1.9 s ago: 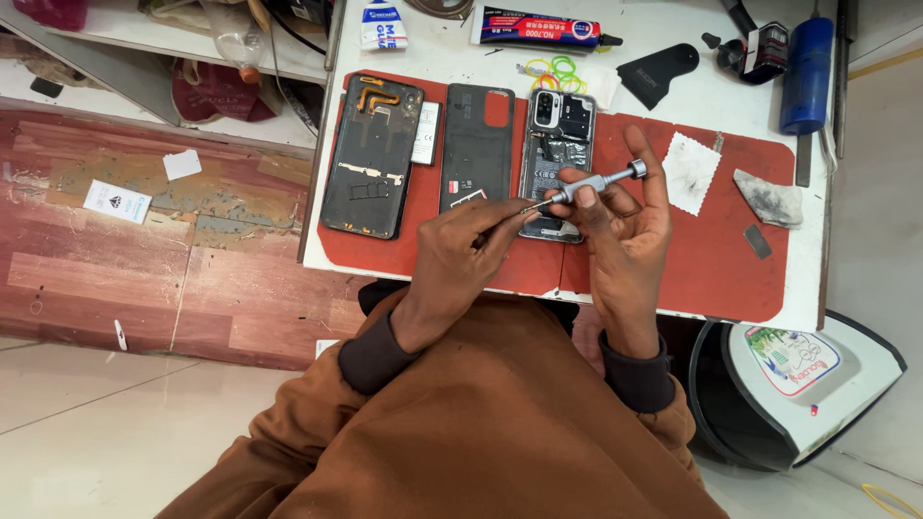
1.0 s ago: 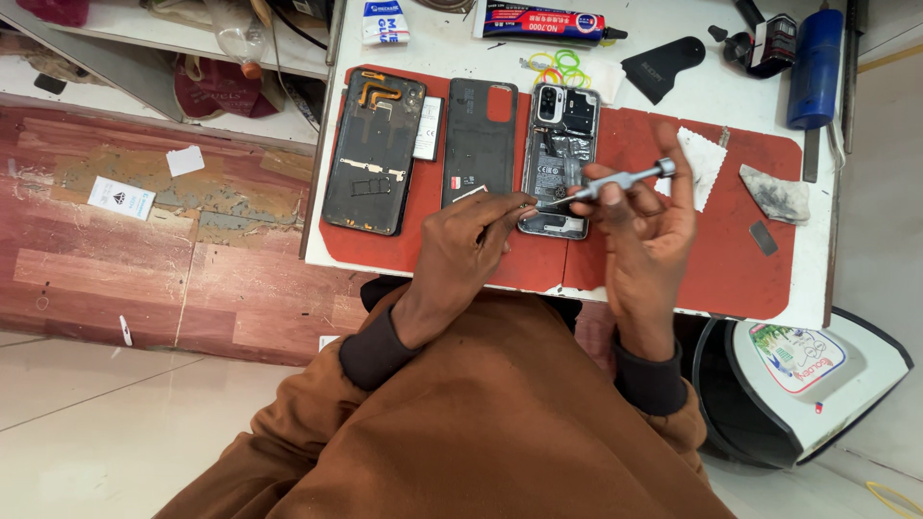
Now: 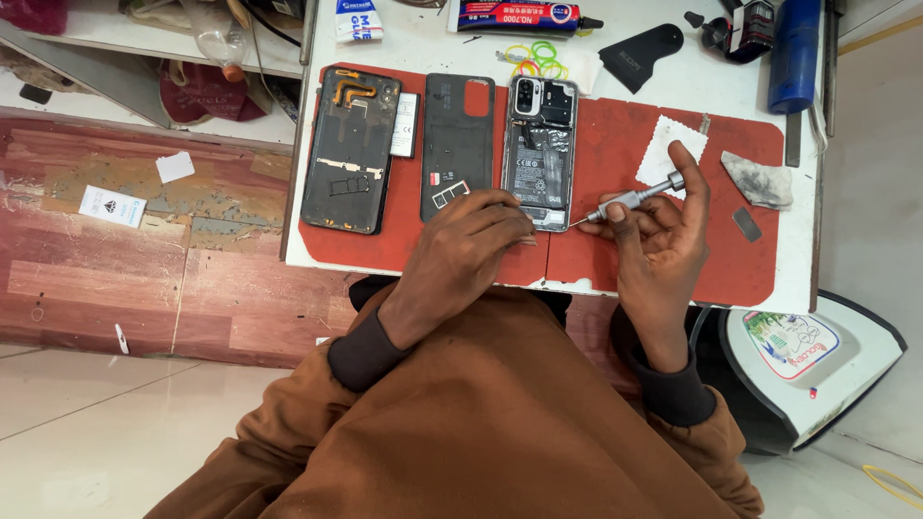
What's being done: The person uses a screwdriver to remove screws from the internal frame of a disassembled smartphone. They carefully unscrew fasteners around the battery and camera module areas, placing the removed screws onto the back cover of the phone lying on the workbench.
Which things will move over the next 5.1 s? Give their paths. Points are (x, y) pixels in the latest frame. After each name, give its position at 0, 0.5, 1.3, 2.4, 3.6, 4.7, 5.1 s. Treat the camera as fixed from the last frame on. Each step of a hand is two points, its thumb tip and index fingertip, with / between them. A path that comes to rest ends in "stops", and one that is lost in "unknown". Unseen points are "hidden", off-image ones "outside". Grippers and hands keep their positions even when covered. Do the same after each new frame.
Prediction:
silver precision screwdriver: (630, 200) (628, 200) (626, 204) (631, 210) (634, 211) (621, 213) (616, 215)
left hand: (509, 241)/(524, 232) (517, 243)/(528, 229) (526, 254)/(539, 244) (529, 251)/(546, 234) (535, 255)/(545, 236) (536, 248)/(545, 231) (537, 242)/(542, 225)
right hand: (614, 203)/(678, 147) (610, 205)/(675, 147) (609, 209)/(677, 150) (608, 216)/(682, 168) (611, 213)/(686, 169) (604, 218)/(672, 165) (596, 220)/(671, 164)

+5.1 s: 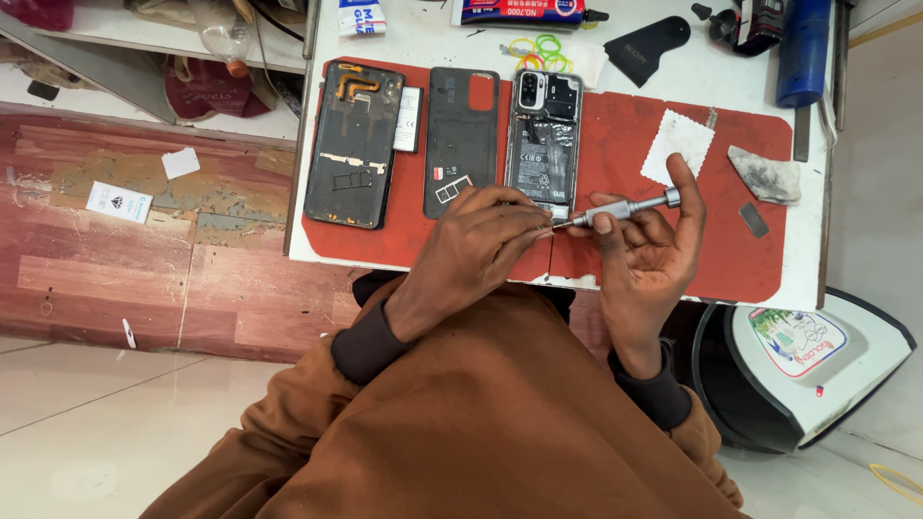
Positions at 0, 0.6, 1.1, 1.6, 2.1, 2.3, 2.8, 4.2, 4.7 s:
silver precision screwdriver: (620, 211) (628, 209) (626, 214) (625, 217) (633, 215) (625, 216) (586, 225) (627, 192) (624, 202)
right hand: (600, 216)/(677, 159) (608, 213)/(686, 170) (605, 219)/(686, 176) (603, 225)/(688, 183) (618, 217)/(683, 179) (612, 216)/(669, 178) (616, 227)/(598, 196) (608, 194)/(663, 139) (604, 204)/(668, 156)

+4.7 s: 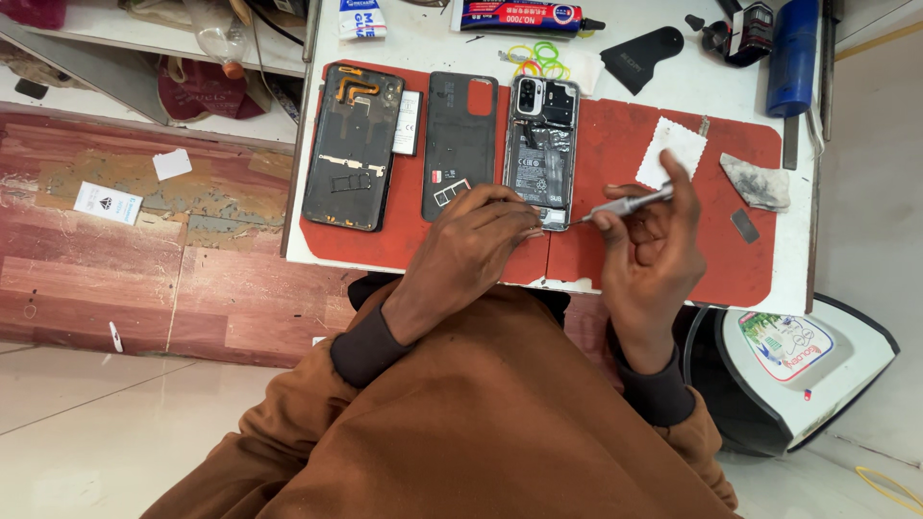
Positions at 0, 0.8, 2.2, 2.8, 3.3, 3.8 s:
silver precision screwdriver: (625, 205) (585, 221) (575, 225) (585, 217) (604, 216) (595, 217)
right hand: (604, 207)/(667, 160) (605, 225)/(585, 193) (585, 232)/(581, 195) (580, 233)/(600, 187) (579, 222)/(662, 166) (572, 224)/(651, 168)

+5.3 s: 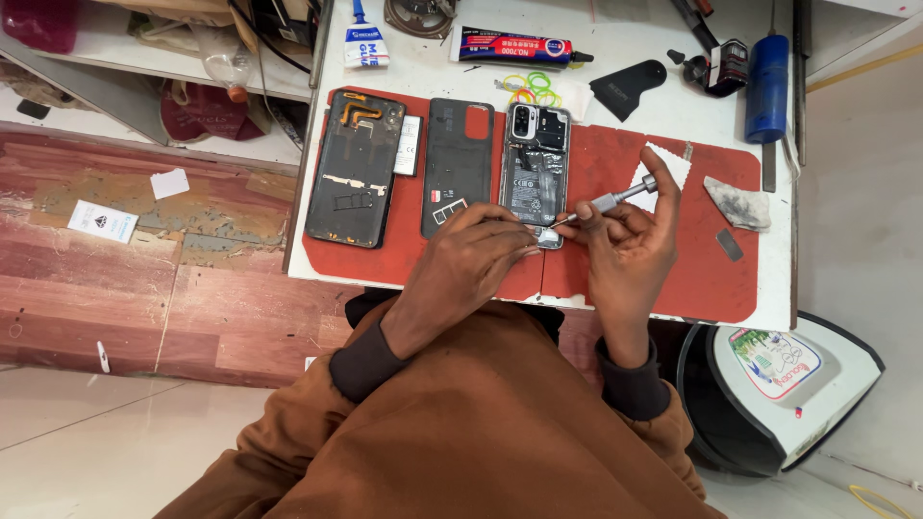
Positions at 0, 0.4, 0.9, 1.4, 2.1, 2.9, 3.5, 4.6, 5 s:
silver precision screwdriver: (607, 202) (606, 203) (598, 212) (582, 223) (566, 216) (563, 216) (568, 217) (565, 216) (596, 211)
left hand: (526, 254)/(531, 238) (524, 254)/(530, 237) (526, 255)/(529, 237) (527, 256)/(528, 238) (516, 252)/(525, 239) (504, 232)/(511, 226) (518, 240)/(516, 231) stops
right hand: (580, 201)/(646, 149) (578, 204)/(647, 152) (576, 214)/(639, 165) (564, 226)/(621, 183) (579, 223)/(583, 180) (568, 222)/(566, 179) (580, 215)/(575, 178) (563, 230)/(570, 181) (586, 213)/(640, 154)

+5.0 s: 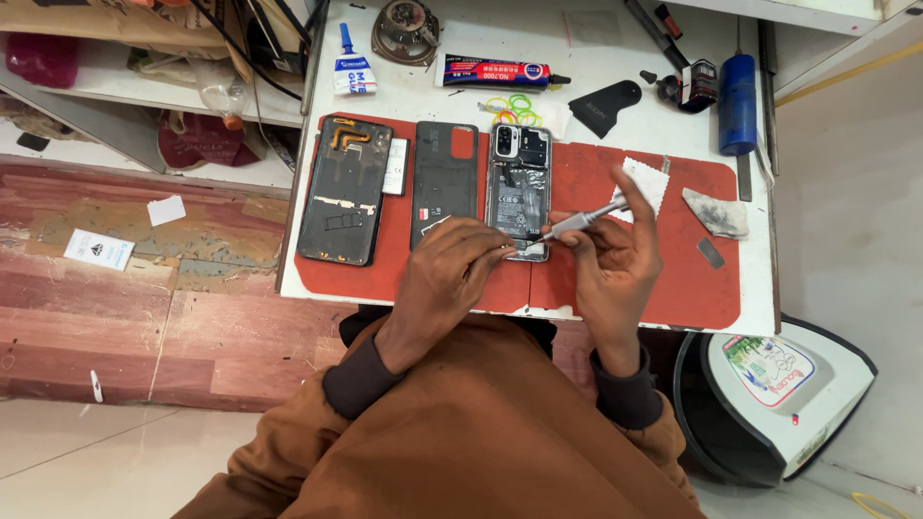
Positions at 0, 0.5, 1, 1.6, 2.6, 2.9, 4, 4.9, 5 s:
silver precision screwdriver: (580, 221) (572, 225) (571, 227) (583, 231) (560, 240) (545, 244) stops
left hand: (501, 252)/(504, 245) (502, 254)/(503, 245) (503, 255)/(503, 244) (493, 245)/(501, 238) (495, 244)/(499, 235) (494, 246)/(499, 236) (499, 249)/(500, 240) (483, 233)/(487, 222) (487, 234)/(488, 223)
right hand: (570, 223)/(619, 166) (561, 234)/(616, 180) (558, 233)/(616, 180) (568, 233)/(627, 183) (556, 243)/(583, 200) (548, 245)/(553, 205) (558, 238)/(545, 201) (544, 247)/(543, 200) (557, 246)/(534, 213)

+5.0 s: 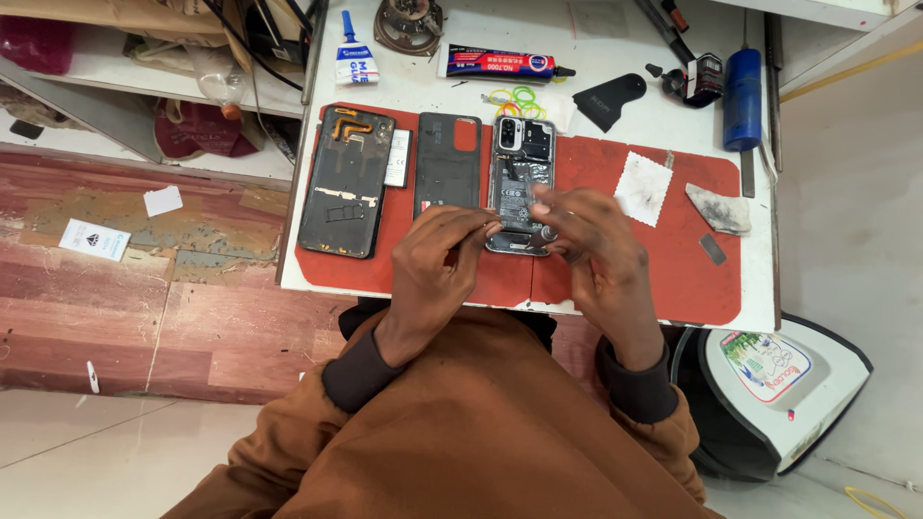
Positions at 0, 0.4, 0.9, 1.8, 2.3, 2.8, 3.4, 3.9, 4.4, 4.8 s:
silver precision screwdriver: (545, 232) (541, 231) (563, 220) (563, 214) (555, 217) (534, 217) stops
left hand: (490, 227)/(491, 217) (500, 234)/(499, 225) (502, 242)/(501, 232) (496, 241)/(499, 230) (488, 230)/(489, 219) (489, 231)/(490, 220) (484, 226)/(485, 216) (486, 228)/(487, 221) (490, 232)/(488, 225) (491, 235)/(490, 228)
right hand: (561, 240)/(538, 207) (566, 234)/(538, 196) (553, 226)/(594, 167) (548, 223)/(610, 164) (552, 222)/(593, 169) (544, 225)/(552, 181) (536, 220)/(533, 174) (543, 219)/(526, 181) (552, 215)/(538, 177) (542, 218)/(530, 177)

